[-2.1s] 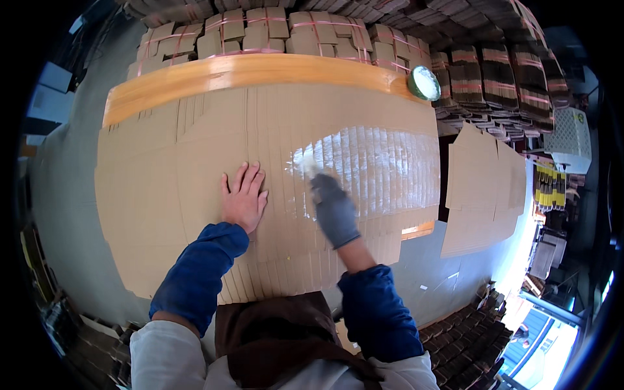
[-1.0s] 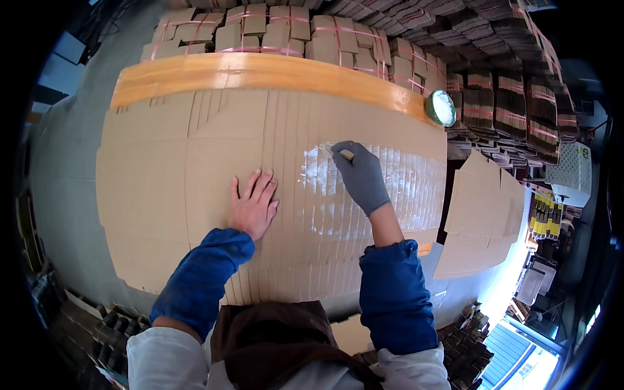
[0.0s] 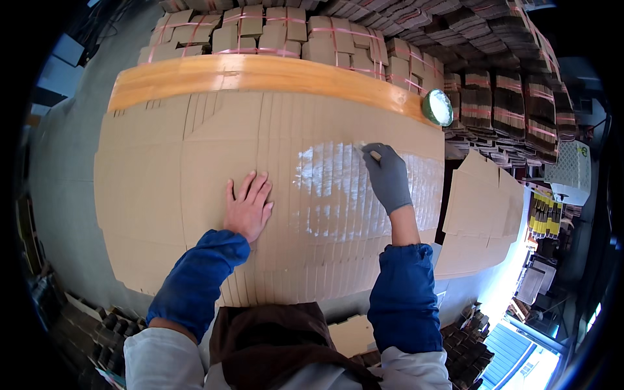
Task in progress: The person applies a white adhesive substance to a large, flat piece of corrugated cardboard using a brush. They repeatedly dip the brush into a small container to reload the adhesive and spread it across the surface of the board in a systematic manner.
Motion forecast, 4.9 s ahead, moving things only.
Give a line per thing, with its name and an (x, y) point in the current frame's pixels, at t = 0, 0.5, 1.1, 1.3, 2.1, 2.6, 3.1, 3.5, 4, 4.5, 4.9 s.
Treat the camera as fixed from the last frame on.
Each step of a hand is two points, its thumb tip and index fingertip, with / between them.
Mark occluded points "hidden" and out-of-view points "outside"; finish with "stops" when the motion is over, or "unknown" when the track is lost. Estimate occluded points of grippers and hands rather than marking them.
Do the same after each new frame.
wooden-handled glue brush: (368, 151) (340, 156) (332, 172) (356, 178) (354, 214) (397, 214) (409, 191) (396, 189) (390, 189) (379, 190) (378, 165)
left hand: (269, 204)/(268, 183) (270, 203)/(269, 183) (269, 202)/(268, 182) (268, 202)/(268, 182) (260, 201)/(261, 179) (256, 202)/(257, 180) stops
right hand: (364, 156)/(363, 151) (333, 163)/(332, 156) (324, 178)/(325, 170) (340, 189)/(339, 184) (367, 230)/(365, 223) (398, 225)/(401, 219) (406, 204)/(408, 197) (396, 200)/(396, 193) (384, 204)/(385, 197) (373, 209)/(374, 200) (386, 185)/(386, 175)

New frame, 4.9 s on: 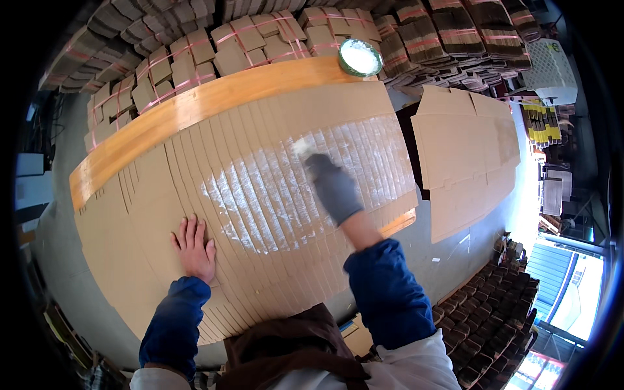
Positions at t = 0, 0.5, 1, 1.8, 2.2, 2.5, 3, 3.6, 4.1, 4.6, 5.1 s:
wooden-handled glue brush: (306, 155) (350, 139) (327, 219) (391, 214) (320, 216) (332, 184) (356, 149) (373, 162) (410, 163) (338, 207) (327, 224)
right hand: (324, 172)/(319, 162) (352, 151)/(348, 146) (330, 241)/(324, 231) (377, 237)/(373, 228) (320, 238)/(319, 225) (331, 207)/(328, 197) (351, 168)/(347, 160) (378, 174)/(375, 167) (404, 173)/(405, 168) (354, 225)/(352, 217) (316, 247)/(312, 235)

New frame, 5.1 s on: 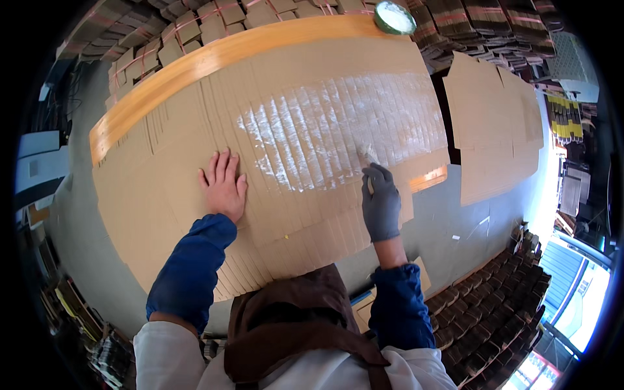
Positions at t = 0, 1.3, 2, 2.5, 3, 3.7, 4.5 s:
wooden-handled glue brush: (368, 163) (339, 141) (443, 25) (410, 22) (408, 16) (408, 26) (338, 94)
left hand: (241, 177)/(234, 155) (210, 179)/(207, 162) (205, 192)/(197, 174) (200, 196)/(194, 176) (202, 195)/(196, 176) (201, 195)/(194, 176) (211, 183)/(202, 164)
right hand: (356, 187)/(352, 174) (368, 138)/(360, 129) (453, 22)/(449, 19) (417, 12)/(415, 13) (408, 10)/(408, 11) (423, 20)/(419, 19) (372, 85)/(360, 84)

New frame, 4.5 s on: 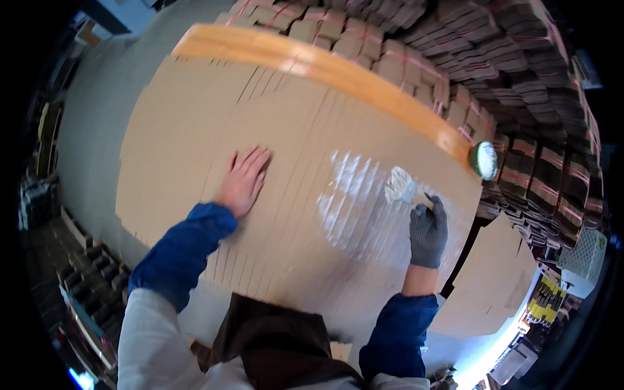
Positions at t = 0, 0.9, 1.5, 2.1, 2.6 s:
wooden-handled glue brush: (413, 192) (379, 192) (387, 200) (322, 176) (323, 170)
right hand: (440, 204)/(434, 197) (408, 203)/(399, 194) (417, 211)/(409, 200) (346, 180)/(342, 175) (345, 174)/(343, 170)

